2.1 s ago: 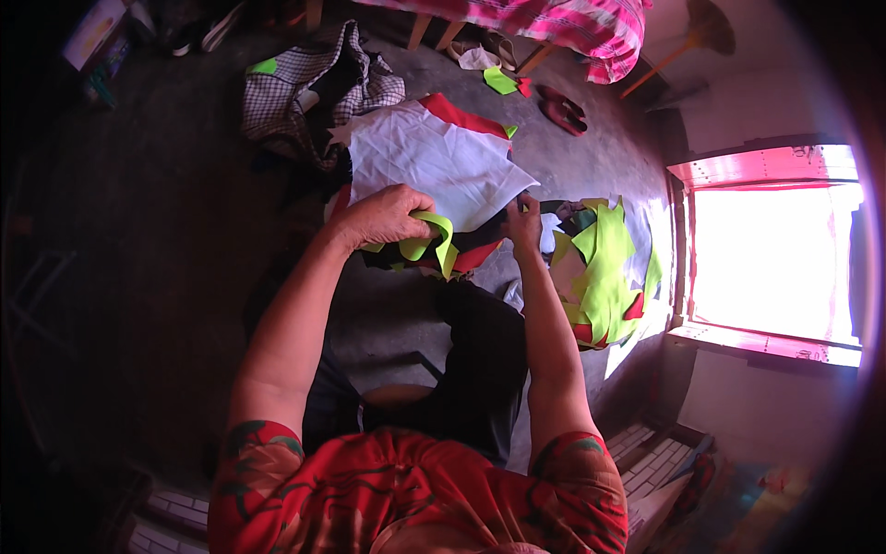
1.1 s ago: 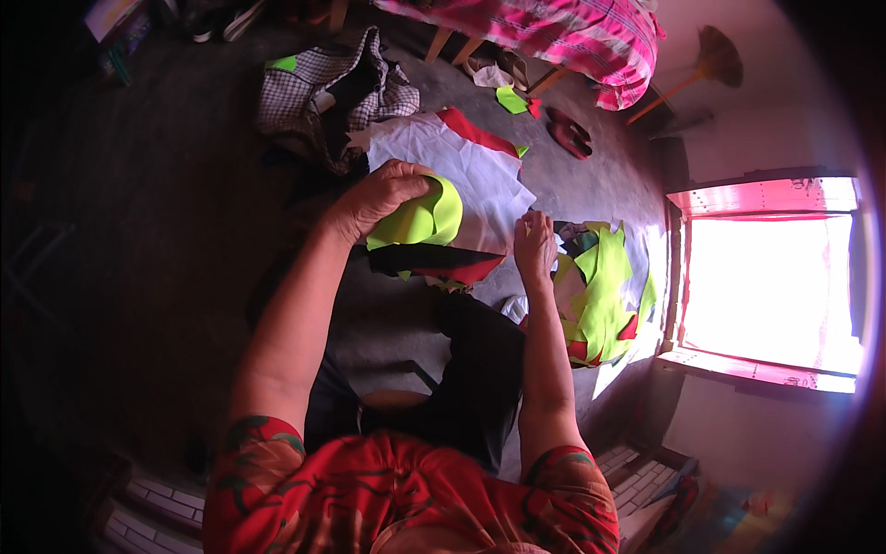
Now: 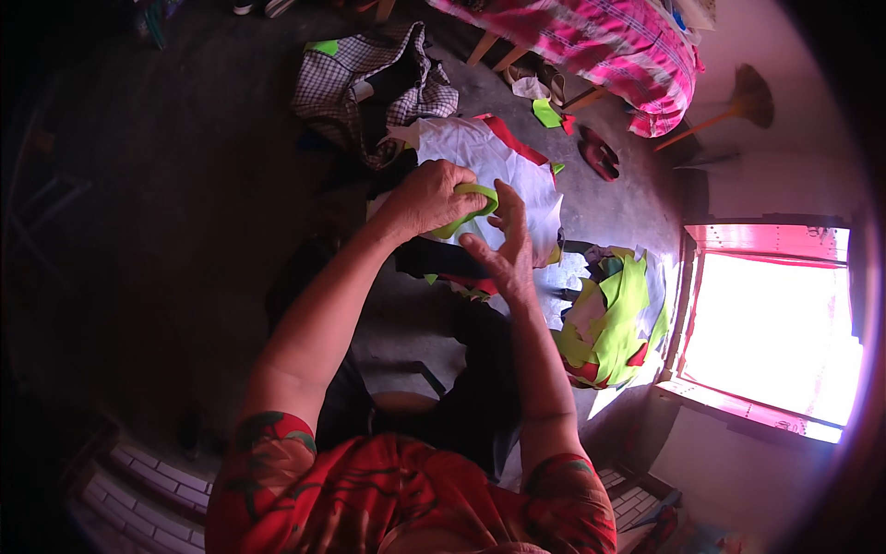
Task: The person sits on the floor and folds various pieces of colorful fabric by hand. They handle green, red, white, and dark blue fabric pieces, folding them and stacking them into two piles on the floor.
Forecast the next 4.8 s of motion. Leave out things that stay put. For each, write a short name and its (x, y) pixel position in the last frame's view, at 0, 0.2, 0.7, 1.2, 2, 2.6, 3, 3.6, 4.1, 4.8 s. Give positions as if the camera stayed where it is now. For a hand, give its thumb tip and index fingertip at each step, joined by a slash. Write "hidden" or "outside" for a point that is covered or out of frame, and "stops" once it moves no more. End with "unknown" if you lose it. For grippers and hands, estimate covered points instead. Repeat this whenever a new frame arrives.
long neon green fabric strip: (473, 202) (473, 208) (468, 200) (515, 119) (533, 144) (513, 88) (522, 149) (523, 150) (512, 152) (512, 152)
left hand: (477, 202)/(463, 201) (475, 207)/(456, 202) (425, 168)/(422, 148) (428, 147)/(427, 123) (450, 164)/(447, 152) (454, 195)/(449, 189) (452, 199)/(447, 188) (453, 199)/(448, 187) (454, 201)/(447, 190) (442, 200)/(435, 188)
right hand: (461, 238)/(502, 183) (471, 220)/(488, 203) (518, 213)/(508, 214) (561, 119)/(547, 109) (559, 158)/(557, 145) (563, 103)/(561, 88) (560, 168)/(557, 157) (572, 170)/(573, 155) (501, 201)/(522, 178) (522, 322)/(527, 300)

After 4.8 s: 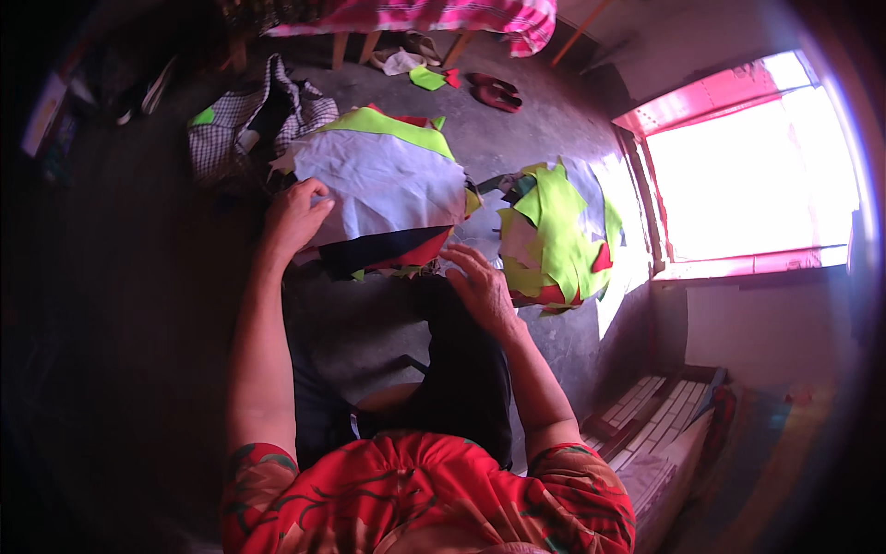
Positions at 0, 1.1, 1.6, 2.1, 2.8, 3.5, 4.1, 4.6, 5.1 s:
neon green pointed fabric piece: hidden hidden hidden (557, 216) (636, 259) (598, 240) (600, 235) (552, 214) (381, 225)
left hand: (329, 203)/(321, 195) (268, 327)/(257, 314) (263, 322)/(253, 312) (263, 323)/(252, 314) (262, 324)/(252, 315) (257, 326)/(249, 318) (256, 325)/(247, 317) (268, 323)/(257, 314) (338, 260)/(333, 263)
right hand: (450, 277)/(446, 255) (472, 275)/(470, 266) (560, 219)/(578, 221) (549, 214)/(558, 219) (654, 260)/(664, 261) (599, 236)/(611, 240) (617, 233)/(617, 235) (580, 195)/(563, 190) (401, 195)/(388, 197)

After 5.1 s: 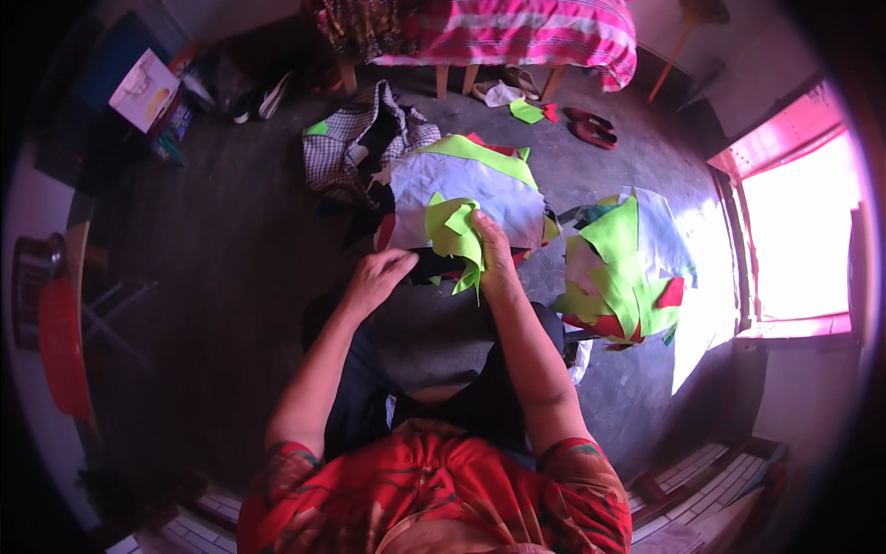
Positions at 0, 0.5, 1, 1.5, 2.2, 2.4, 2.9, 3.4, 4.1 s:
neon green tapered fabric piece: hidden hidden hidden hidden (414, 173) (404, 167) (410, 167) (431, 184) (439, 228)
neon green pointed fabric piece: (457, 235) (457, 234) (459, 234) (463, 236) (446, 232) (452, 238) (443, 271) (483, 249) (519, 232)
left hand: (412, 258)/(410, 262) (447, 197)/(438, 196) (461, 209)/(456, 195) (441, 217)/(464, 194) (417, 185)/(425, 181) (397, 175)/(412, 165) (397, 177)/(418, 166) (406, 188)/(418, 185) (410, 231)/(407, 227)
right hand: (476, 211)/(466, 213) (471, 203)/(461, 208) (470, 203)/(463, 198) (481, 201)/(466, 202) (455, 228)/(455, 197) (462, 228)/(458, 199) (465, 207)/(432, 224) (500, 193)/(497, 197) (548, 190)/(543, 190)

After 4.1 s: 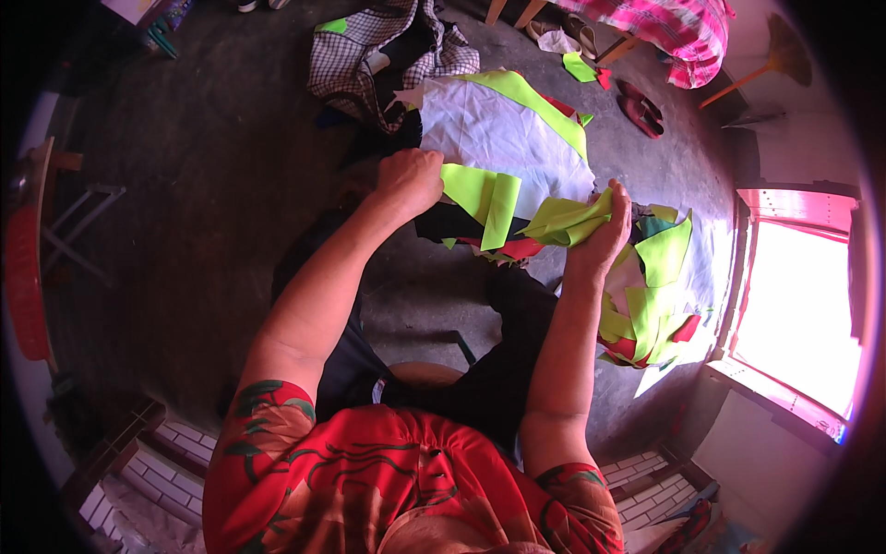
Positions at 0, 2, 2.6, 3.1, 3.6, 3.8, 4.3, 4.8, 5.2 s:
small neon green fabric piece: hidden (457, 136) (457, 144) (431, 124) (431, 124) (431, 124) (431, 124) (431, 124) (458, 142)
neon green pointed fabric piece: (568, 220) (537, 196) (557, 195) (520, 198) (507, 195) (510, 201) (525, 186) stops
left hand: (432, 177)/(429, 170) (461, 128)/(463, 122) (427, 123)/(425, 81) (502, 182)/(510, 154) (499, 172)/(491, 165) (495, 169)/(488, 160) (474, 165)/(475, 145) (459, 141)/(456, 127) (448, 130)/(445, 117)
right hand: (619, 187)/(611, 182) (546, 188)/(552, 168) (568, 180)/(575, 168) (528, 186)/(529, 169) (525, 203)/(527, 195) (533, 205)/(538, 200) (561, 208)/(576, 183) (496, 189)/(504, 179) (490, 190)/(499, 184)

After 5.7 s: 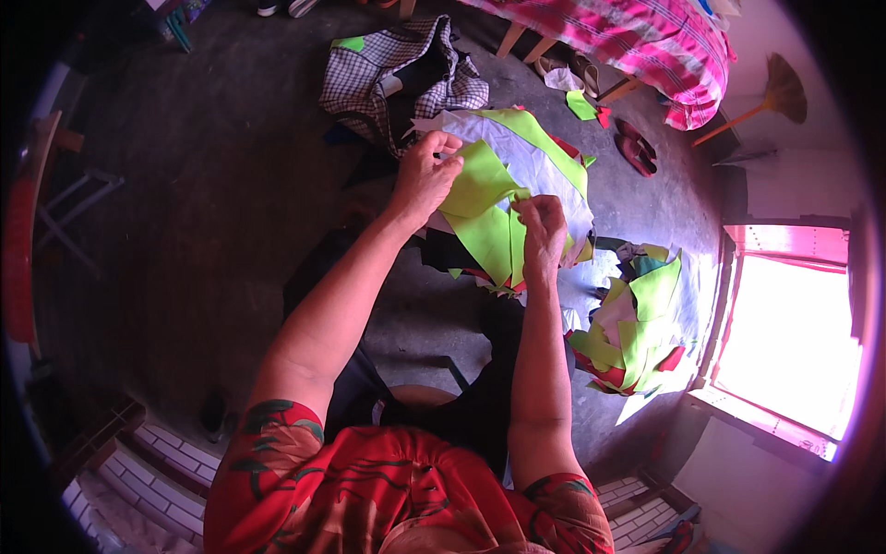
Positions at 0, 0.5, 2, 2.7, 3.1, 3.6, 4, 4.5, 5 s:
left hand: (461, 160)/(459, 147) (466, 172)/(452, 161) (446, 156)/(458, 127) (454, 170)/(459, 140) (463, 174)/(463, 147) (461, 173)/(458, 146) (457, 169)/(457, 144) (458, 169)/(457, 145) (462, 174)/(461, 151)
right hand: (525, 202)/(528, 203) (541, 201)/(538, 201) (518, 213)/(515, 201) (527, 217)/(524, 205) (509, 210)/(520, 181) (488, 222)/(498, 186) (480, 221)/(499, 180) (615, 282)/(638, 260) (657, 299)/(673, 301)

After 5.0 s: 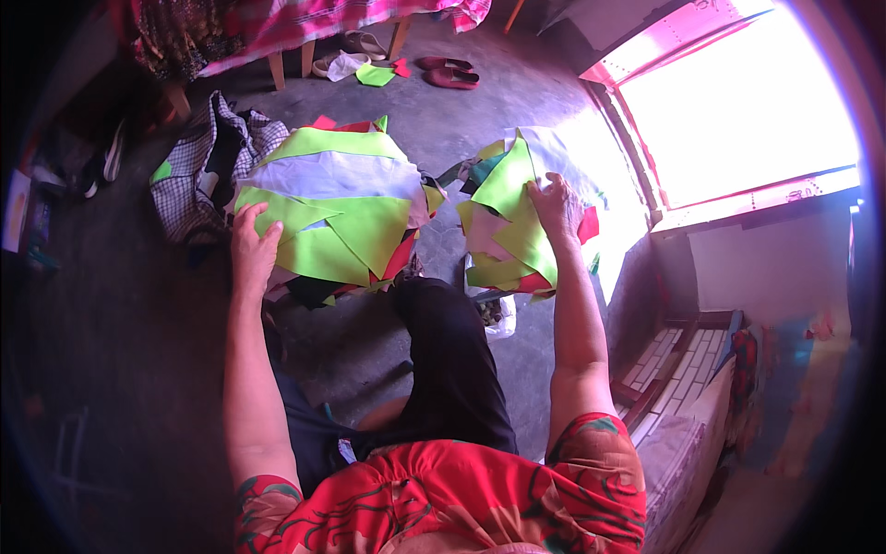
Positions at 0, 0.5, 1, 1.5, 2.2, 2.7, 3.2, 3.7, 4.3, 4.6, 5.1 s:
neon green triangular fabric piece: (509, 180) (509, 180) (513, 174) (494, 159) (314, 231) (312, 224) (382, 179) (375, 173) stops
left hand: (275, 225)/(263, 207) (277, 225)/(263, 208) (275, 223)/(261, 207) (285, 218)/(274, 202) (280, 209)/(286, 198) (272, 207)/(271, 200) (266, 208)/(270, 207) (269, 211)/(273, 212) (281, 222)/(276, 217) (290, 232)/(285, 225) (299, 235)/(298, 231)
right hand: (530, 187)/(550, 177) (494, 199)/(518, 161) (502, 199)/(500, 174) (524, 164)/(506, 147) (370, 198)/(343, 194) (346, 223)/(340, 205) (411, 180)/(412, 168) (421, 178)/(444, 150) (372, 204)/(383, 175) (377, 200)/(387, 168) (378, 193)/(389, 162)

